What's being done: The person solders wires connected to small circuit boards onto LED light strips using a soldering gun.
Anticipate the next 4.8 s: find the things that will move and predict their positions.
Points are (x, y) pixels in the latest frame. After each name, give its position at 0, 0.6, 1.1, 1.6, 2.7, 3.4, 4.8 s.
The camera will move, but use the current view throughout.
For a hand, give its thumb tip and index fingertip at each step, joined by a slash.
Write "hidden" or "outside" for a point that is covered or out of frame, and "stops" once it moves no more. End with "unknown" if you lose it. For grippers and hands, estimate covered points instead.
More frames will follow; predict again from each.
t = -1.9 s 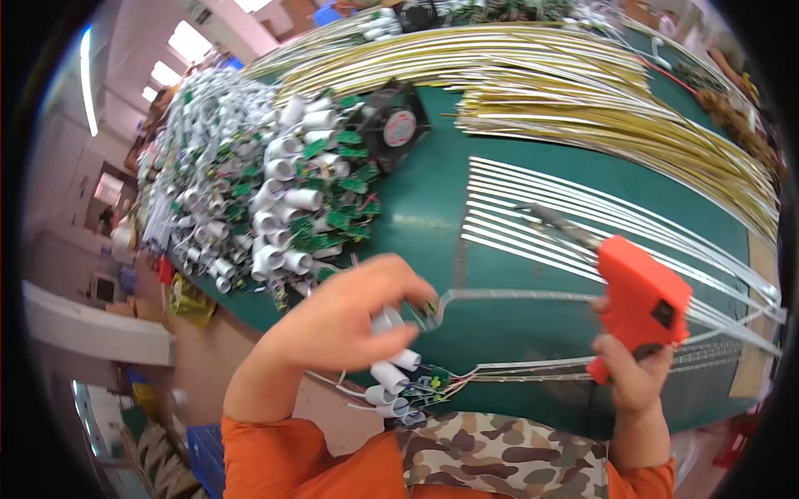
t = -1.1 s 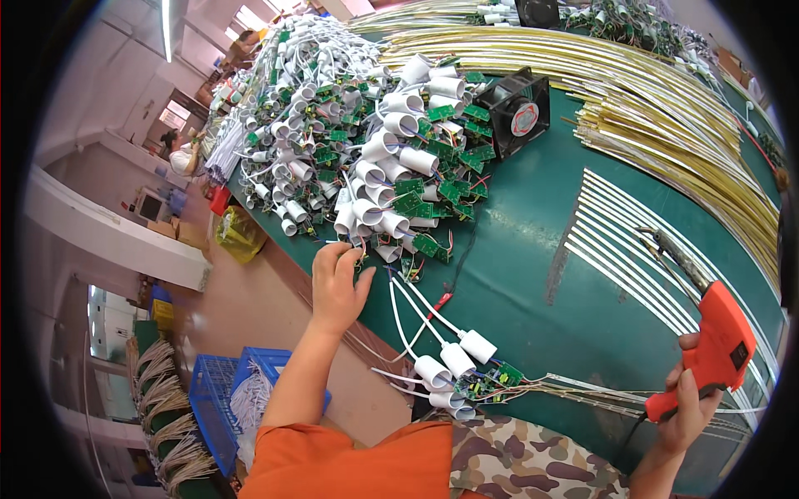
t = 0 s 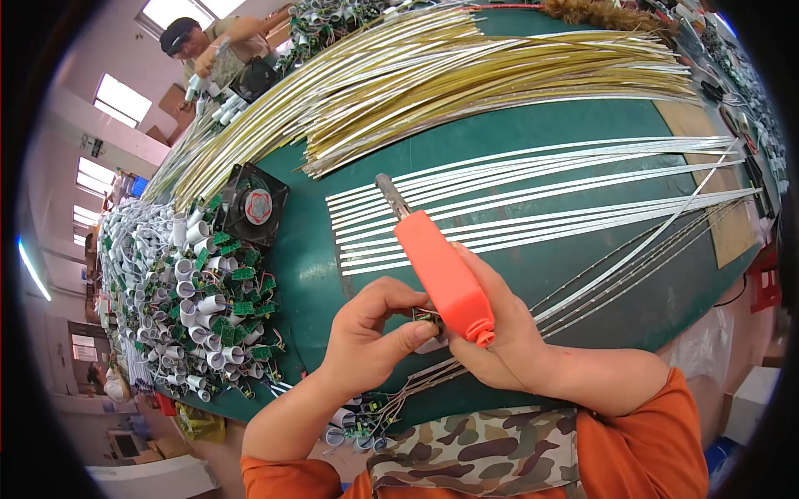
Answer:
orange soldering gun: (439, 272) (454, 245) (471, 239) (459, 250) (507, 226) (427, 278) (428, 282)
white socket with circuit board and cable: (428, 332) (405, 342) (389, 349) (404, 353) hidden hidden hidden
left hand: (425, 328)/(426, 302) (414, 342)/(436, 318) (416, 313)/(416, 308) (440, 327)/(435, 323) (308, 287)/(317, 275) (329, 293)/(337, 280) (331, 291)/(337, 280)
right hand: (447, 328)/(457, 241) (457, 314)/(451, 246) (456, 307)/(457, 257) (449, 314)/(452, 248) (473, 296)/(472, 263) (431, 322)/(417, 288) (431, 332)/(422, 290)

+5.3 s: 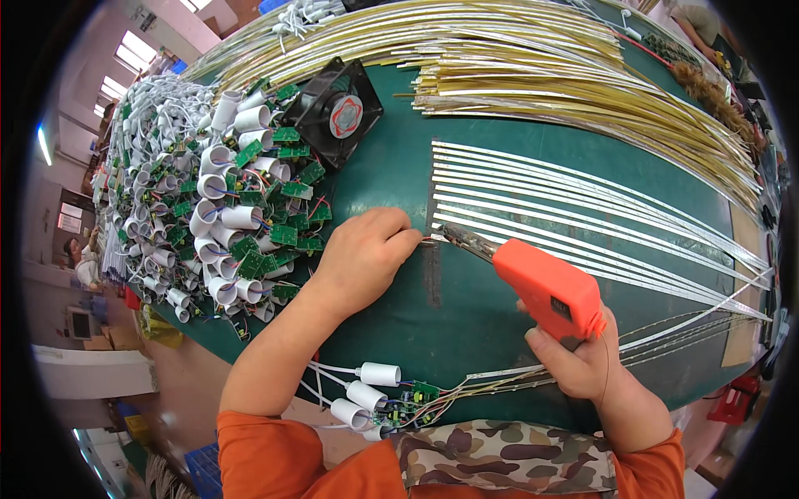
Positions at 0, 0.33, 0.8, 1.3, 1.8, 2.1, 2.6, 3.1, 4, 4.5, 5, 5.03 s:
right hand: (528, 340)/(537, 287) (529, 337)/(539, 283) (527, 332)/(533, 283) (524, 333)/(530, 286) (524, 335)/(530, 288) (524, 334)/(530, 287) (537, 335)/(537, 284) (541, 331)/(542, 272) (535, 335)/(544, 281) (525, 338)/(533, 282) (529, 340)/(538, 286) (529, 340)/(539, 287)

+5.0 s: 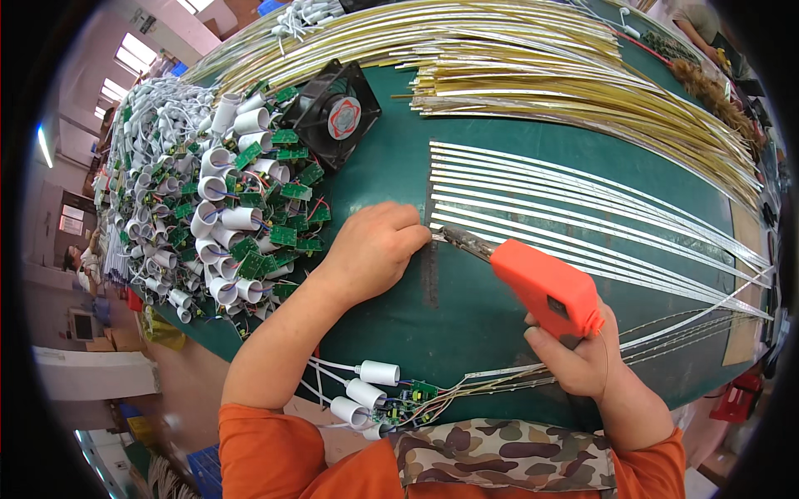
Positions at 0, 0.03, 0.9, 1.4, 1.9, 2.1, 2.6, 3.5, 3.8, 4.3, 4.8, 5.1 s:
orange soldering gun: (544, 286) (545, 286) (548, 286) (559, 285) (571, 290) (577, 292) (682, 274) (670, 273) (613, 298) (605, 279) (635, 254) (610, 274)
white socket with circuit board and cable: hidden hidden hidden hidden (385, 240) (380, 241) (384, 441) (370, 434) stops
white socket with circuit board and cable: hidden hidden hidden hidden hidden hidden hidden (209, 322) (434, 370) (506, 341) (503, 359) (516, 358)
long white LED strip: (612, 279) (612, 279) (612, 279) (612, 279) (612, 279) (617, 278) (581, 362) (579, 372) hidden hidden hidden hidden
left hand: (413, 243)/(421, 237) (413, 243)/(421, 237) (413, 243)/(420, 238) (414, 241)/(419, 237) (391, 250)/(402, 225) (378, 255)/(384, 230) (375, 426)/(391, 401) (217, 343)/(200, 317) (429, 330)/(440, 291) (528, 341)/(534, 284) (500, 309)/(511, 283) (518, 297)/(522, 277)
right hand: (527, 338)/(536, 285) (527, 339)/(536, 286) (530, 339)/(538, 286) (537, 338)/(550, 283) (549, 342)/(565, 283) (554, 345)/(571, 284) (645, 326)/(656, 270) (650, 317)/(630, 267) (538, 369)/(560, 289) (545, 336)/(578, 272) (565, 311)/(576, 266) (538, 334)/(579, 249)

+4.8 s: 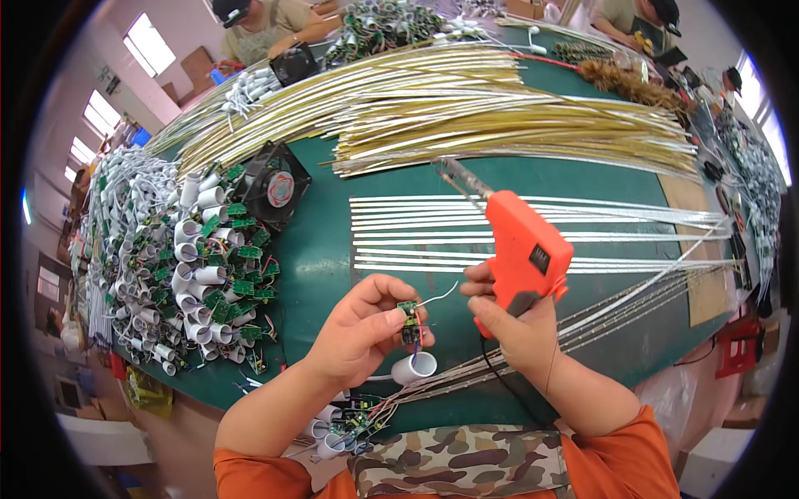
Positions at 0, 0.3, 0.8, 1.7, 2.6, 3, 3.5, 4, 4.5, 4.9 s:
orange soldering gun: (524, 249) (499, 271) (513, 271) (502, 253) (481, 258) (489, 254) (513, 252) (503, 257) (459, 276) (447, 283)
white socket with circuit board and cable: (413, 357) (428, 355) (425, 373) (409, 320) (423, 331) (413, 329) (323, 330) (331, 319) (325, 314) (323, 310)
left hand: (399, 316)/(408, 295) (415, 305)/(418, 290) (436, 326)/(437, 315) (431, 316)/(429, 311) (440, 330)/(429, 313) (433, 328)/(433, 318) (347, 284)/(353, 274) (347, 273)/(344, 270) stops
right hand: (467, 311)/(472, 273) (444, 333)/(467, 258) (458, 326)/(466, 279) (462, 307)/(460, 280) (448, 313)/(462, 280) (449, 313)/(458, 306) (468, 304)/(479, 298) (470, 314)/(471, 267) (453, 329)/(443, 287) (444, 331)/(438, 296)

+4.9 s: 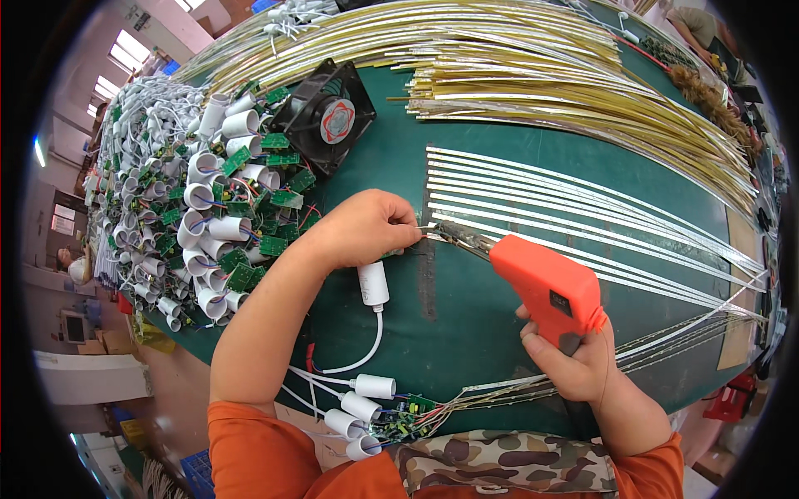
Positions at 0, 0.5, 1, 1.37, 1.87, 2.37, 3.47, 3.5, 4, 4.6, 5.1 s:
orange soldering gun: (546, 284) (541, 284) (544, 289) (538, 287) (549, 291) (565, 295) (564, 286) (563, 285) (539, 277) (540, 278) (555, 280)
right hand: (532, 341)/(531, 297) (528, 343)/(527, 299) (528, 349)/(529, 307) (524, 348)/(525, 301) (531, 350)/(531, 309) (543, 350)/(547, 306) (546, 342)/(551, 294) (545, 341)/(549, 292) (525, 340)/(525, 291) (528, 342)/(528, 291) (539, 342)/(541, 288)

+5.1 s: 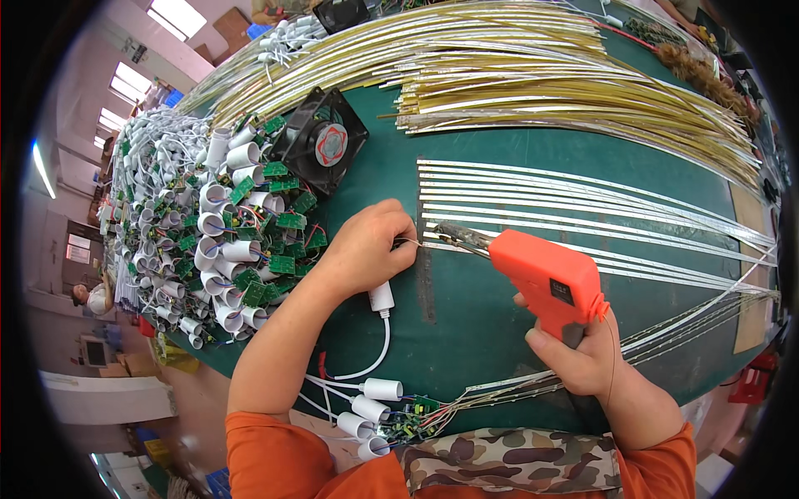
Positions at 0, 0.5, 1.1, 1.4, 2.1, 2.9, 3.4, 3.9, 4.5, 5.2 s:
orange soldering gun: (546, 277) (554, 279) (535, 281) (527, 283) (535, 283) (558, 278) (609, 268) (600, 275) (597, 281) (548, 294)
white socket with circuit board and cable: hidden hidden hidden hidden hidden hidden (284, 354) (298, 346) (290, 352) (508, 347)
left hand: (408, 245)/(404, 241) (404, 250)/(404, 239) (413, 248)/(407, 244) (414, 249)/(408, 245) (413, 246)/(408, 244) (414, 244)/(409, 242) (280, 275)/(273, 271) (299, 362)/(293, 343) (296, 356)/(285, 341) (502, 366)/(530, 335)
right hand: (533, 338)/(532, 286) (540, 340)/(542, 281) (525, 344)/(526, 288) (520, 343)/(522, 281) (524, 344)/(526, 289) (543, 338)/(544, 289) (580, 333)/(594, 258) (573, 340)/(579, 275) (573, 342)/(577, 280) (517, 366)/(559, 276)

